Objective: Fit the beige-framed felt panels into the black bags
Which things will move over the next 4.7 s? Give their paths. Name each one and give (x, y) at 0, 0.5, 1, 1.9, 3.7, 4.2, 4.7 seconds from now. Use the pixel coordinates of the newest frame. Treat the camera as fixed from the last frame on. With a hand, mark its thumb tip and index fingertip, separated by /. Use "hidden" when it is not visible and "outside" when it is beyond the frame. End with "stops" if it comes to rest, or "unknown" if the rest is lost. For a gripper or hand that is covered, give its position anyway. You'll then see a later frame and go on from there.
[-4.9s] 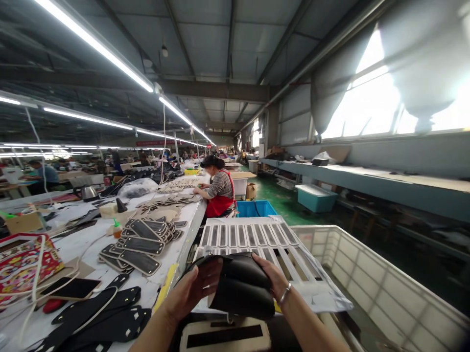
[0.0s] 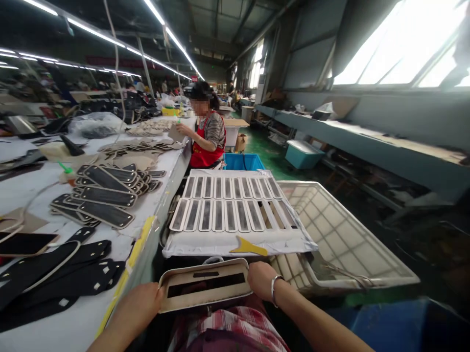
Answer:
black bag with beige rim: (206, 286) (212, 285) (212, 285) (213, 286) hidden hidden (221, 279)
beige-framed felt panel: (255, 215) (255, 215) (255, 215) (255, 215) hidden hidden (258, 206)
left hand: (167, 285)/(163, 300) (177, 280)/(166, 292) (191, 264)/(180, 272) (169, 286)/(163, 303) unknown
right hand: (258, 278)/(258, 283) (249, 268)/(256, 285) (244, 260)/(247, 270) (258, 277)/(260, 285) unknown

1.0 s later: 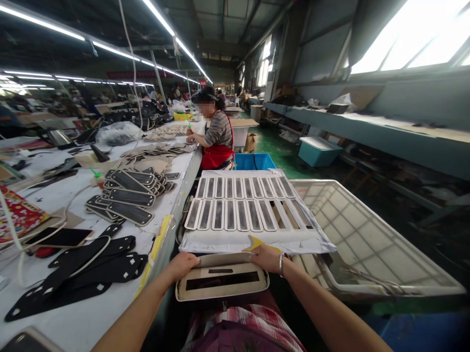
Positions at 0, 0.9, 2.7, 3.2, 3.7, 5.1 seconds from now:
black bag with beige rim: (222, 280) (223, 280) hidden hidden (230, 274) (230, 274)
beige-framed felt panel: (267, 215) (267, 215) hidden hidden (264, 203) (216, 230)
left hand: (201, 260)/(191, 268) (181, 280)/(176, 295) unknown
right hand: (252, 257)/(255, 266) (266, 273)/(268, 281) unknown

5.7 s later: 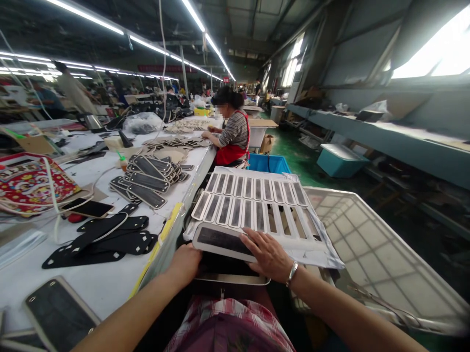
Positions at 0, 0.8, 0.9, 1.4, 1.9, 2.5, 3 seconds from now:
black bag with beige rim: (229, 274) (217, 273) (216, 274) (211, 266) (216, 267) (222, 270) (222, 269)
beige-framed felt panel: (224, 242) (215, 267) (214, 267) (211, 265) (213, 264) (230, 268) (228, 261)
left hand: (201, 263)/(202, 256) (182, 268)/(186, 256) (182, 269)/(185, 256) (176, 268)/(186, 249) unknown
right hand: (250, 262)/(239, 234) (242, 280)/(222, 265) (242, 282)/(222, 265) (239, 290)/(219, 263) (237, 288)/(217, 261) (263, 259)/(260, 247) (271, 269)/(257, 259)

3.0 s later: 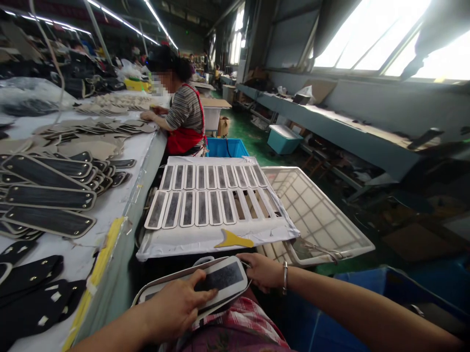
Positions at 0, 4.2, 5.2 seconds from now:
left hand: (200, 307)/(220, 294) (138, 301)/(133, 321) (134, 309)/(132, 333)
right hand: (249, 275)/(232, 267) (243, 272)/(244, 283) (244, 279)/(241, 285)

